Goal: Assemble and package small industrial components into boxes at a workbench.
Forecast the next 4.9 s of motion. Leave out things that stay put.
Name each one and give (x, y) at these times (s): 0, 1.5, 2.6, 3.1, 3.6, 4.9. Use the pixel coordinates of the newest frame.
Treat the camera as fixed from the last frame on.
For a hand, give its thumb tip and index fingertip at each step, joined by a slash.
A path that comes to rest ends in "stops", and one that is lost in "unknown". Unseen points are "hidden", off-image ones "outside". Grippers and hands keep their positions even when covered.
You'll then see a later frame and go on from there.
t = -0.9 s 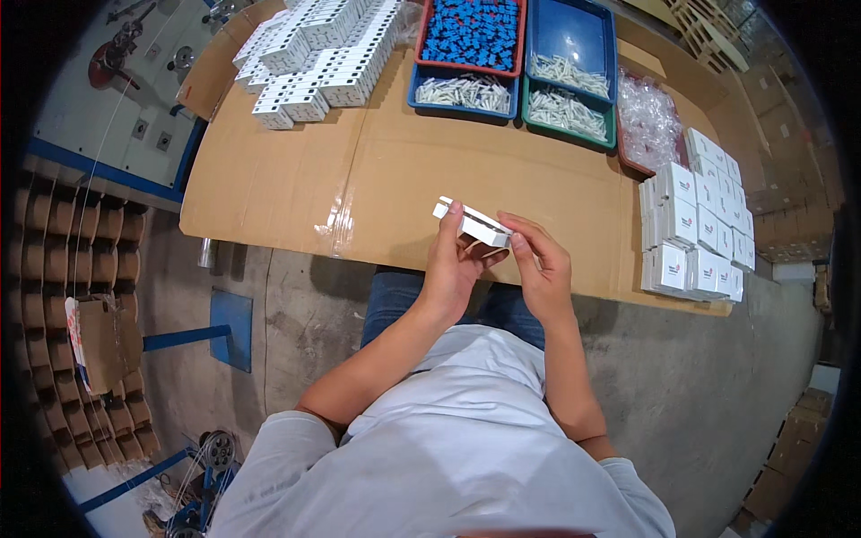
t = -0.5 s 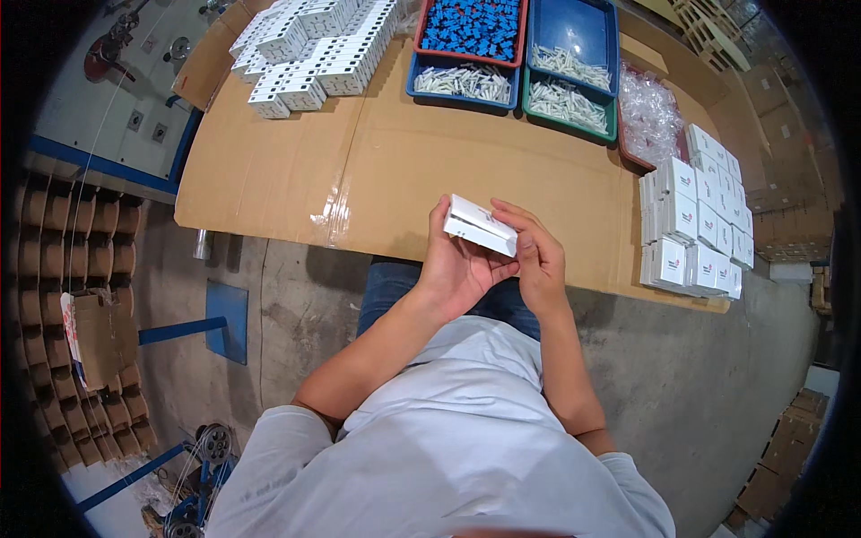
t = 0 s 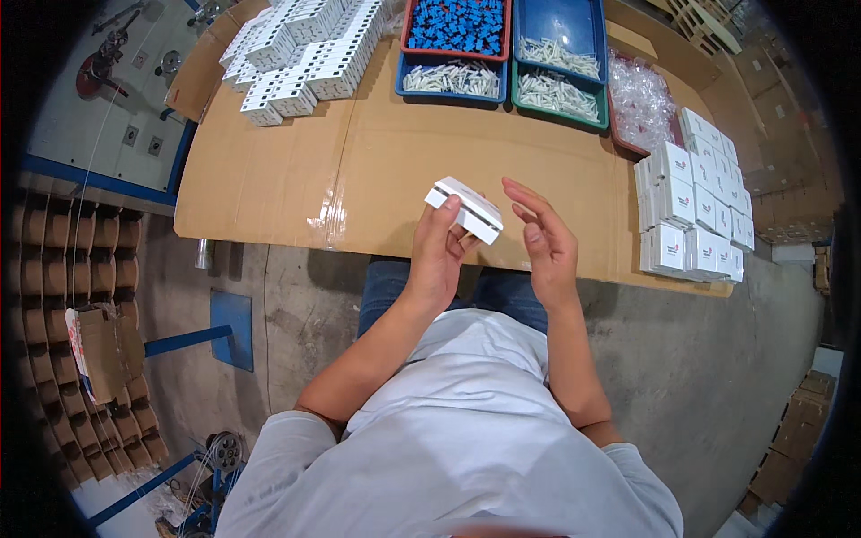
small white cardboard box: (464, 210) (480, 220) (480, 217) (476, 215) (475, 212) (461, 211)
left hand: (446, 197)/(469, 190) (485, 223)/(476, 206) (487, 217)/(472, 198) (437, 192)/(495, 209) (460, 197)/(484, 203) (454, 198)/(482, 202)
right hand: (527, 218)/(510, 196) (508, 226)/(493, 205) (507, 223)/(490, 202) (493, 246)/(492, 202) (489, 241)/(491, 207) (473, 244)/(477, 202)

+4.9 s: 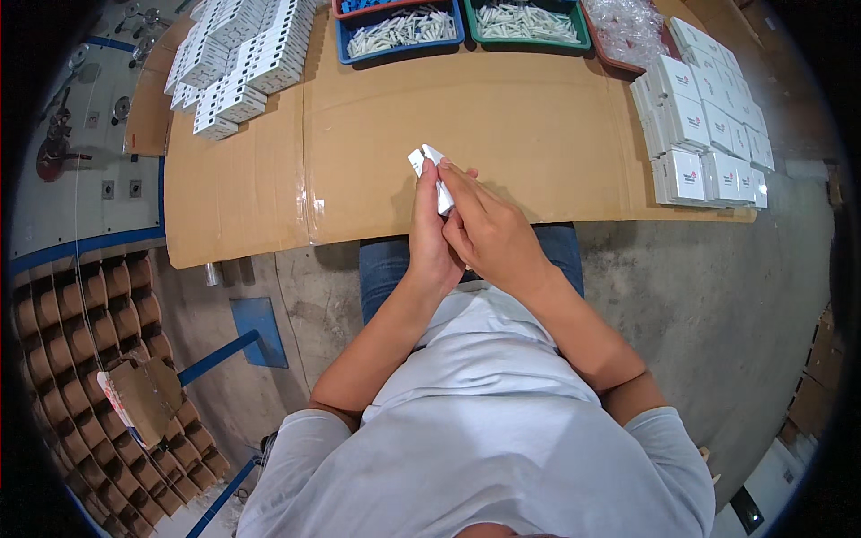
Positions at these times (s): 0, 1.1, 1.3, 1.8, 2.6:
small white cardboard box: (433, 179) (439, 185) (449, 190) (442, 176) (448, 180)
left hand: (422, 166)/(459, 161) (408, 166)/(448, 150) (402, 164)/(458, 159) (393, 162)/(464, 157) (416, 163)/(457, 157)

